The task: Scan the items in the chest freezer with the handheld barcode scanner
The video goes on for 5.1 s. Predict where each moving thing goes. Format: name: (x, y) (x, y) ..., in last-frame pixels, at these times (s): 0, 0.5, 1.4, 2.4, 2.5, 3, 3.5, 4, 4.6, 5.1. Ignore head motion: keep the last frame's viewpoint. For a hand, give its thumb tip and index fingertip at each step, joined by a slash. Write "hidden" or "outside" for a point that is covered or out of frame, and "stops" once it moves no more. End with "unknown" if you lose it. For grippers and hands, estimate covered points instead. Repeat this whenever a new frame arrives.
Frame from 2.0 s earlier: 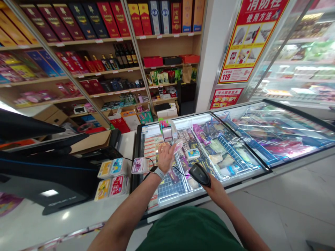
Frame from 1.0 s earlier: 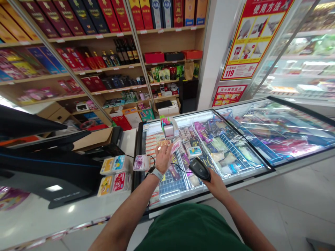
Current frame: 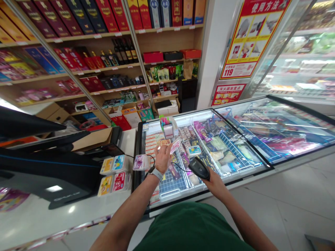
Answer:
small clear box with pink label: (175, 146) (174, 146) (163, 152) (103, 184) stops
left hand: (170, 155)/(172, 145) (169, 155)/(171, 145) (162, 159)/(158, 150) (109, 185)/(96, 189) (110, 185)/(97, 188) (122, 173)/(122, 166) (151, 167)/(154, 157) (158, 164)/(163, 152) (166, 160)/(166, 162) (175, 160)/(178, 154)
right hand: (204, 178)/(201, 170) (203, 177)/(200, 171) (202, 177)/(200, 170) (197, 174)/(196, 168) (198, 174)/(196, 168) (198, 174)/(196, 168) (197, 175)/(197, 168) (199, 176)/(198, 169) (199, 177)/(197, 170) (201, 178)/(199, 171)

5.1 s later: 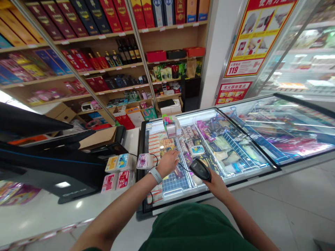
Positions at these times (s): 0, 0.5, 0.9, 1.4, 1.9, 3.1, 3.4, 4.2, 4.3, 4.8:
black handheld barcode scanner: (200, 169) (202, 168) (203, 166) (205, 167) (208, 167) (208, 169) (205, 168) (203, 168) stops
small clear box with blue label: (197, 150) (197, 150) (197, 150) (197, 150) (197, 150) (197, 152) (193, 154) (185, 156) (184, 157) (178, 156)
left hand: (179, 160)/(181, 154) (183, 161)/(184, 152) (185, 161)/(186, 151) (190, 158)/(191, 148) (194, 156)/(197, 146) (192, 157)/(195, 149) (190, 160)/(192, 152) (183, 158)/(183, 158) (180, 157)/(183, 160) (172, 155)/(176, 158)
right hand: (204, 178)/(202, 171) (206, 176)/(204, 169) (208, 176)/(206, 169) (209, 175)/(208, 169) (211, 175)/(210, 169) (212, 177)/(210, 171) (210, 177)/(209, 171) (207, 177)/(206, 171) stops

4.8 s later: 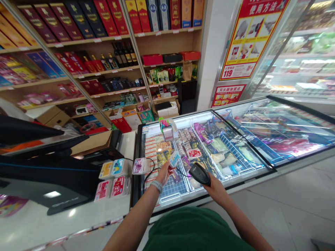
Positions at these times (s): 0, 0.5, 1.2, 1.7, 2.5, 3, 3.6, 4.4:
small clear box with blue label: (174, 160) (167, 156) stops
left hand: (169, 160)/(173, 162) (161, 157)/(165, 159) stops

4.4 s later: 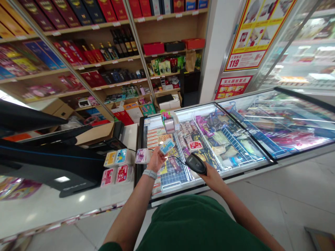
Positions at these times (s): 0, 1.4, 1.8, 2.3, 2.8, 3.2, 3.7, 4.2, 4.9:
small clear box with blue label: (167, 146) (167, 146) (165, 147) (152, 152) (131, 161) (119, 171) stops
left hand: (160, 147)/(165, 148) (159, 147)/(164, 148) (158, 149)/(162, 150) (147, 157)/(150, 155) (129, 167)/(129, 164) (123, 174)/(117, 171) (125, 178)/(119, 175) stops

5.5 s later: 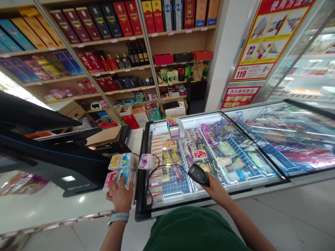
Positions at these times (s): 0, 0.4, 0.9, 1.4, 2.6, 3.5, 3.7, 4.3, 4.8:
black handheld barcode scanner: (198, 175) (199, 174) (199, 174) (200, 176) (203, 176) stops
left hand: (130, 181)/(123, 176) (133, 179)/(126, 173) (142, 173)/(136, 167) (163, 165)/(161, 156) (192, 161)/(193, 152) (196, 159)/(199, 150) (196, 159)/(199, 151) (195, 161)/(197, 153) (195, 161)/(197, 154)
right hand: (202, 183)/(200, 177) (203, 183)/(201, 176) (203, 183)/(200, 174) (204, 184)/(202, 176) (208, 186)/(207, 180) stops

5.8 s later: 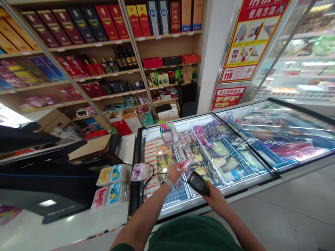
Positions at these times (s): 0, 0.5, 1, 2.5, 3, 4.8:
small clear box with red label: (184, 165) (177, 168) (170, 170) (163, 166) (163, 165) (147, 166)
left hand: (183, 169)/(182, 164) (175, 168)/(176, 169) (164, 170)/(168, 172) (154, 167)/(160, 168) (155, 166)/(160, 167) (145, 172)/(145, 169)

